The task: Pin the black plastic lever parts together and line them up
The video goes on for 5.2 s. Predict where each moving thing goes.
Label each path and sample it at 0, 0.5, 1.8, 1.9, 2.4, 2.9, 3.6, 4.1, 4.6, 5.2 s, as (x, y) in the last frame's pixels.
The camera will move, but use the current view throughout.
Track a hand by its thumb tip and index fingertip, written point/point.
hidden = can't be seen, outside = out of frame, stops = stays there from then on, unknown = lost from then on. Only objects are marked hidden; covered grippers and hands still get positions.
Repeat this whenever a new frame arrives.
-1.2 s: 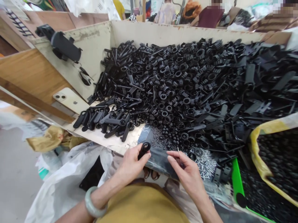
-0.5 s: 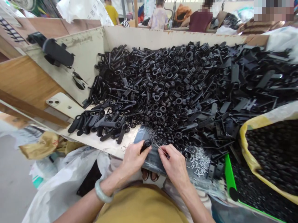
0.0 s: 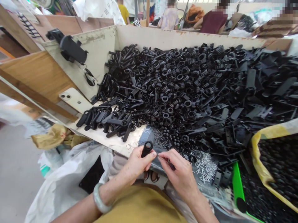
black plastic lever with ring end: (147, 149) (147, 151) (154, 158) (154, 158) (152, 157) (152, 156) (152, 155) (150, 155) (144, 150) (155, 150)
small metal-tipped tool with dark handle: (167, 160) (169, 162) (166, 164) (165, 166) (156, 164) hidden hidden hidden (171, 163) (217, 127)
left hand: (158, 151)/(153, 156) (160, 155)/(155, 159) (154, 170)/(156, 167) (155, 166)/(155, 166) (153, 159)/(155, 162) (153, 158)/(156, 160) (154, 157)/(154, 162) (154, 156)/(153, 159) (153, 153)/(150, 151) (161, 150)/(160, 145)
right hand: (161, 157)/(158, 158) (161, 159)/(158, 159) (158, 160)/(156, 165) (159, 161)/(155, 166) (160, 164)/(153, 158) (166, 168)/(155, 159) (165, 168)/(154, 158) (164, 170)/(153, 158) (176, 164)/(168, 155) (211, 127)/(210, 131)

